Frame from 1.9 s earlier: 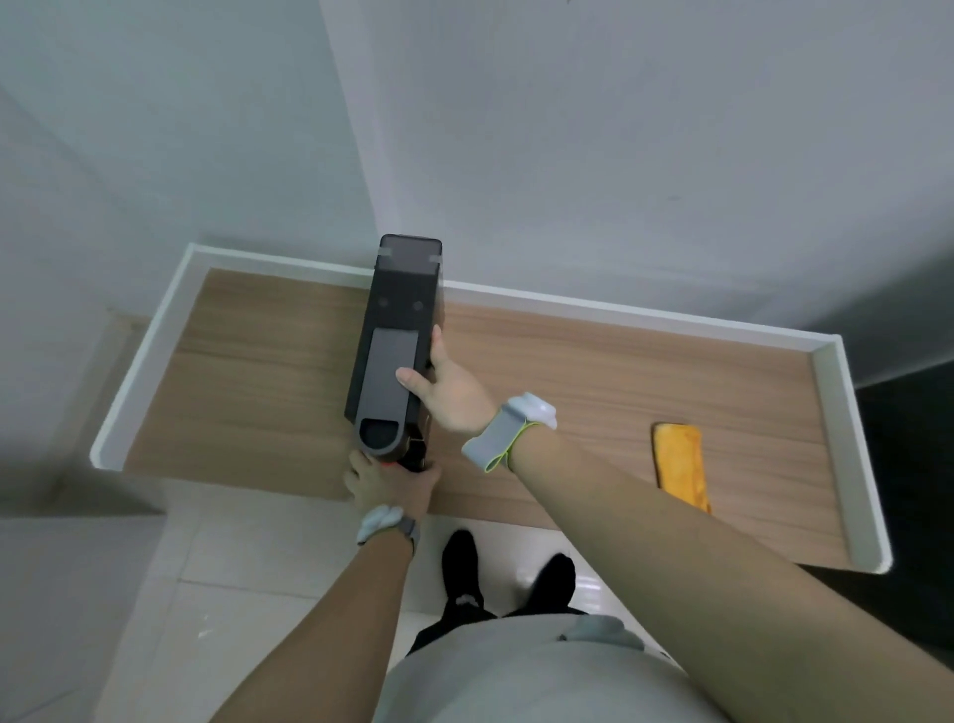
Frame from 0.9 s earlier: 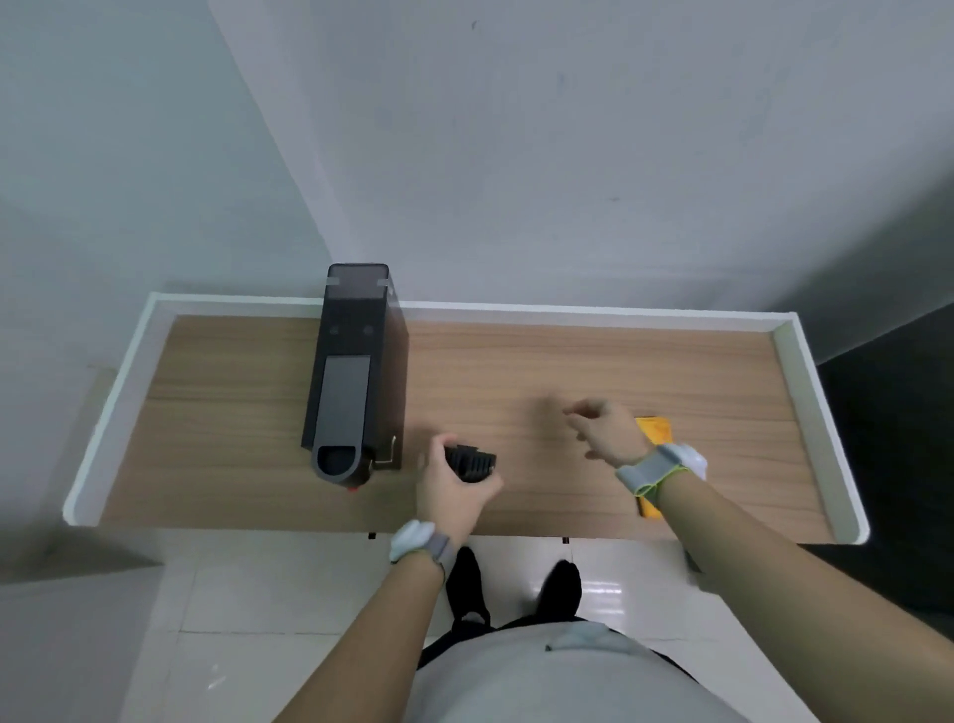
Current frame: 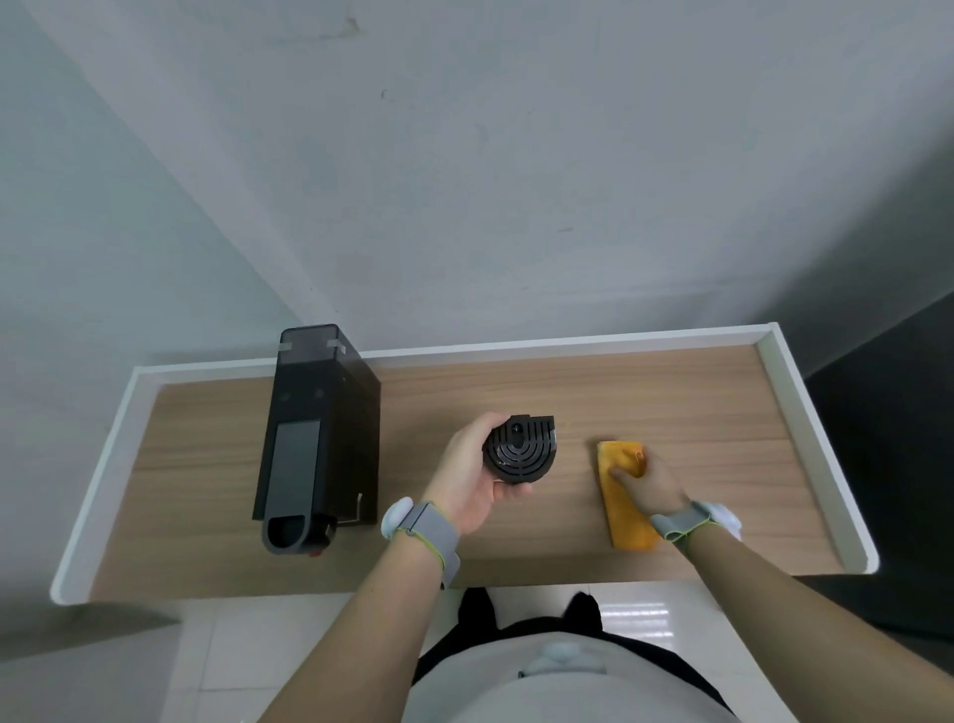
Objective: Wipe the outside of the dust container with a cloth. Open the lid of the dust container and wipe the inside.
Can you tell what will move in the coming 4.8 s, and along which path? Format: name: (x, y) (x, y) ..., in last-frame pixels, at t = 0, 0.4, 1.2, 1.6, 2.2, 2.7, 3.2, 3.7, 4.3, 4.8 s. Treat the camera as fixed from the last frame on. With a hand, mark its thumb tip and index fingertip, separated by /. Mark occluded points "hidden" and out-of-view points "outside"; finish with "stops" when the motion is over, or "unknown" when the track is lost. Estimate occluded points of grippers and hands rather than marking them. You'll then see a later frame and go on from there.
black D-shaped plastic container: (519, 450) (534, 429) (528, 428) (526, 417) (524, 403) (508, 422) (512, 418) (503, 428) (504, 444) (495, 457)
black slotted grille lid: (520, 447) (536, 425) (529, 419) (528, 404) (527, 384) (510, 413) (515, 413) (504, 426) (504, 440) (498, 451)
yellow cloth: (626, 493) (632, 432) (621, 495) (531, 489) (495, 493) (525, 494) (504, 495) (633, 479) (617, 520) (617, 520)
left hand: (509, 418)/(532, 429) (524, 398)/(565, 401) (514, 385)/(558, 392) (518, 380)/(558, 390) (520, 372)/(540, 390) (501, 376)/(523, 396) (505, 380)/(530, 398) (494, 391)/(532, 398) (486, 405)/(534, 413) (481, 414)/(515, 424)
right hand: (611, 471)/(632, 459) (625, 408)/(617, 411) (616, 431)/(588, 404) (552, 464)/(516, 421) (531, 446)/(493, 408) (565, 454)/(525, 414) (547, 471)/(500, 445) (626, 450)/(625, 454) (576, 432)/(577, 413) (489, 497)/(505, 457)

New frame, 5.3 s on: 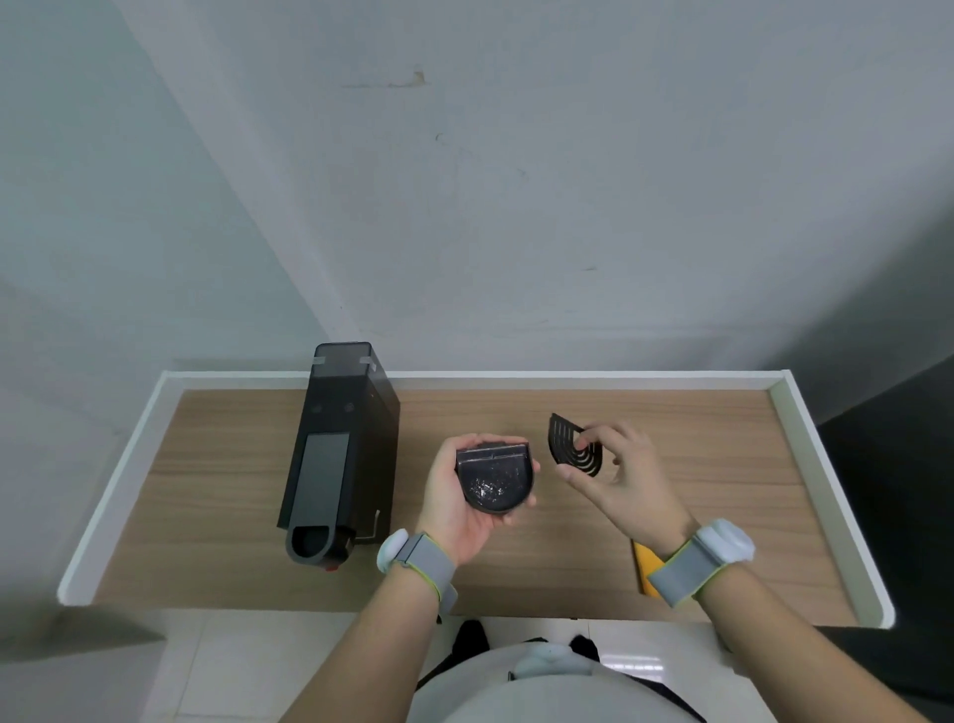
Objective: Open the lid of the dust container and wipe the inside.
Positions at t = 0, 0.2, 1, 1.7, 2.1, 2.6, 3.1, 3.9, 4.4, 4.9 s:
black D-shaped plastic container: (495, 477) (490, 468) (501, 441) (511, 462) (544, 471) (546, 509) (555, 494) (527, 465) (546, 475) (521, 448)
black slotted grille lid: (574, 446) (571, 477) (559, 507) stops
yellow cloth: (647, 564) (647, 564) (646, 510) (660, 513) hidden hidden hidden hidden hidden hidden
left hand: (481, 437)/(527, 446) (477, 427)/(524, 439) (490, 402)/(538, 412) (499, 420)/(548, 430) (540, 422)/(584, 439) (549, 461)/(588, 487) (549, 450)/(575, 470) (521, 417)/(547, 423) (548, 436)/(571, 446) (511, 419)/(543, 424)
right hand: (560, 470)/(578, 452) (557, 502)/(577, 482) (633, 502)/(663, 483) (632, 487)/(640, 492) (584, 494)/(573, 464) (608, 559)/(561, 549) (619, 546)/(582, 530) (598, 452)/(605, 470) (585, 507)/(551, 501) (531, 488)/(522, 490)

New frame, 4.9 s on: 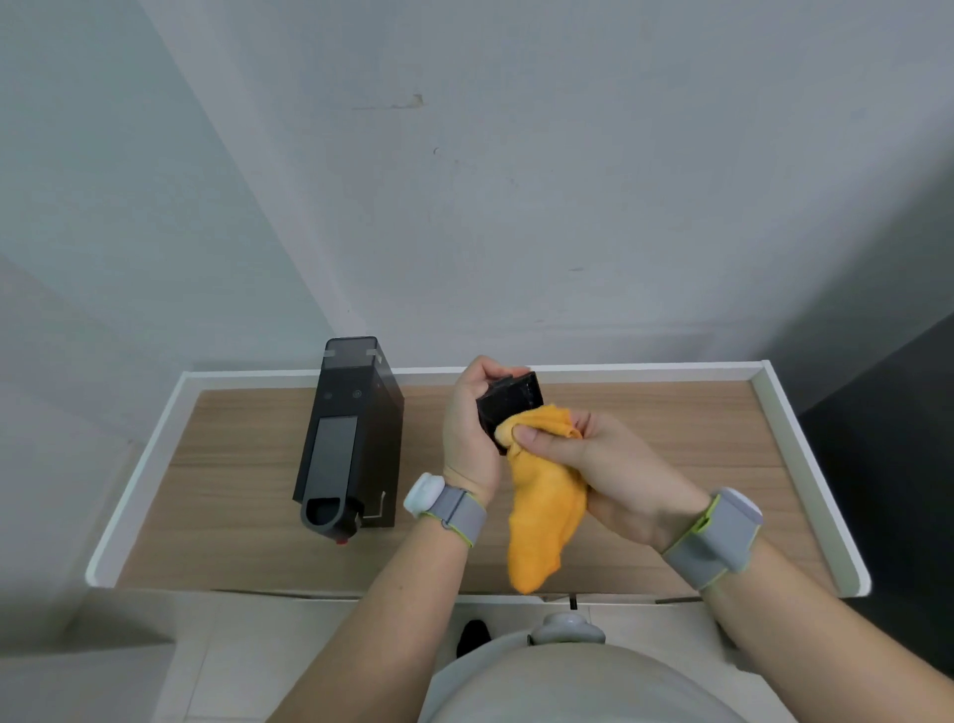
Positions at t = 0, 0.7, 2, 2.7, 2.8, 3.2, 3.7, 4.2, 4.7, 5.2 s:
black D-shaped plastic container: (508, 407) (509, 396) (532, 417) (497, 397) (499, 394) (486, 377) (481, 390) (512, 385) (526, 383) (500, 362)
yellow cloth: (543, 492) (501, 424) (568, 483) (581, 435) (589, 443) (527, 435) (542, 456) (591, 383) (560, 435) (549, 423)
left hand: (499, 381)/(527, 387) (517, 376)/(536, 389) (524, 389)/(542, 402) (485, 357)/(506, 363) (486, 353)/(515, 358) (492, 351)/(523, 364) (498, 369)/(509, 390) (505, 342)/(533, 363) (527, 349)/(543, 362) (489, 332)/(515, 345)
right hand: (516, 437)/(509, 443) (505, 421)/(489, 438) (570, 459)/(543, 471) (558, 372)/(549, 378) (549, 383)/(548, 386) (490, 386)/(515, 371) (502, 405)/(514, 404) (561, 364)/(557, 354) (558, 414)/(547, 425) (505, 384)/(511, 398)

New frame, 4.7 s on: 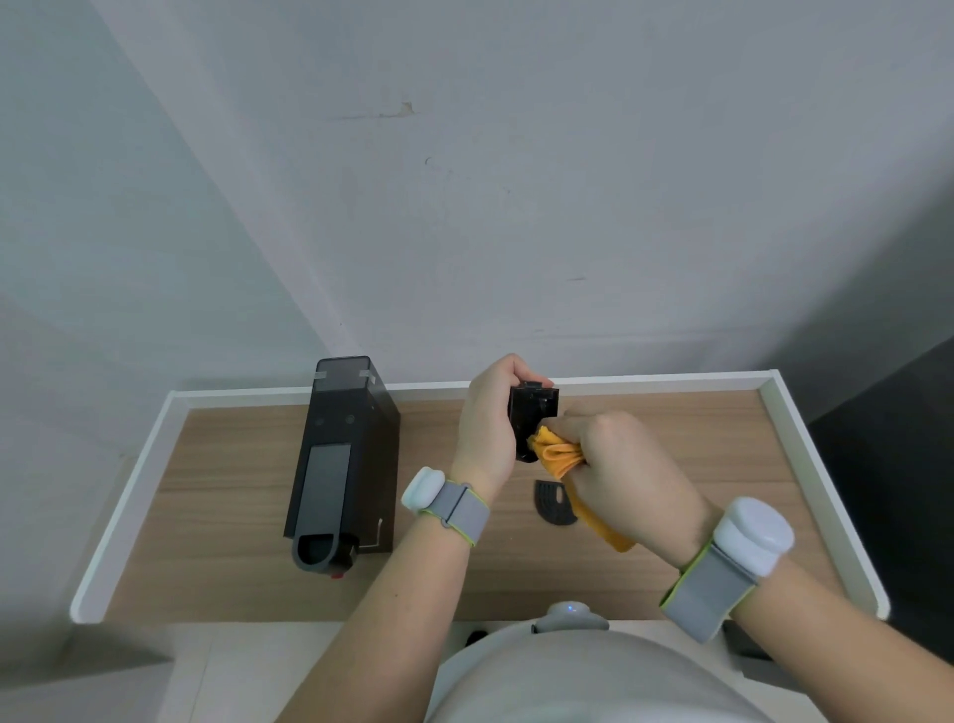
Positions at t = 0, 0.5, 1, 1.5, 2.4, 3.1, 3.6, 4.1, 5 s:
black D-shaped plastic container: (531, 417) (502, 398) (519, 402) (500, 411) (517, 419) (497, 409) (508, 421) (499, 423) (493, 444)
yellow cloth: (568, 473) (552, 477) (558, 448) (539, 497) (532, 465) (527, 508) (544, 536) (521, 524) (644, 501)
left hand: (531, 380)/(548, 395) (490, 366)/(518, 380) (503, 363)/(537, 369) (493, 378)/(519, 378) (513, 380)/(532, 397) (480, 370)/(512, 378) (503, 390)/(528, 402) (491, 385)/(516, 391) (479, 411)/(517, 414)
right hand: (565, 449)/(554, 461) (508, 426)/(514, 439) (551, 407)/(551, 403) (524, 381)/(530, 421) (590, 438)/(557, 421) (531, 424)/(540, 434) (521, 455)/(534, 482) (523, 412)/(547, 457) (634, 467)/(634, 470)

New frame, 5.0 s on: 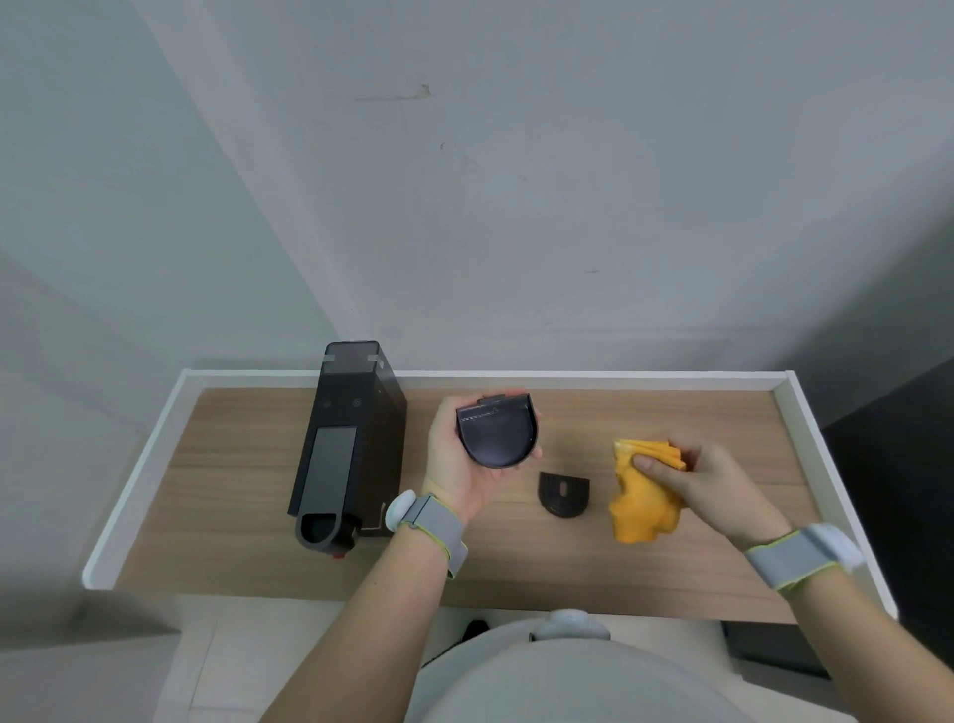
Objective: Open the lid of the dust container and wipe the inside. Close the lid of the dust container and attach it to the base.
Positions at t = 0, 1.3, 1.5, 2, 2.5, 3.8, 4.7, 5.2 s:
black D-shaped plastic container: (496, 431) (480, 473) (478, 470) (505, 466) (498, 471) (434, 525) (368, 560) (369, 552)
black slotted grille lid: (563, 495) (555, 470) (546, 431) (491, 467) (477, 486) (364, 579) (316, 581) (325, 565)
yellow cloth: (645, 489) (624, 555) stops
left hand: (483, 397)/(522, 402) (456, 432)/(508, 451) (453, 426)/(506, 449) (478, 409)/(530, 432) (468, 409)/(525, 436) (467, 541)/(422, 513) (397, 571)/(352, 564) (395, 561)/(348, 558)
right hand: (639, 461)/(638, 464) (553, 506)/(566, 473) (548, 475)/(558, 437) (510, 499)/(508, 427) (501, 505)/(499, 429) (456, 498)/(462, 495) (359, 435)/(371, 394) (362, 432)/(380, 390)

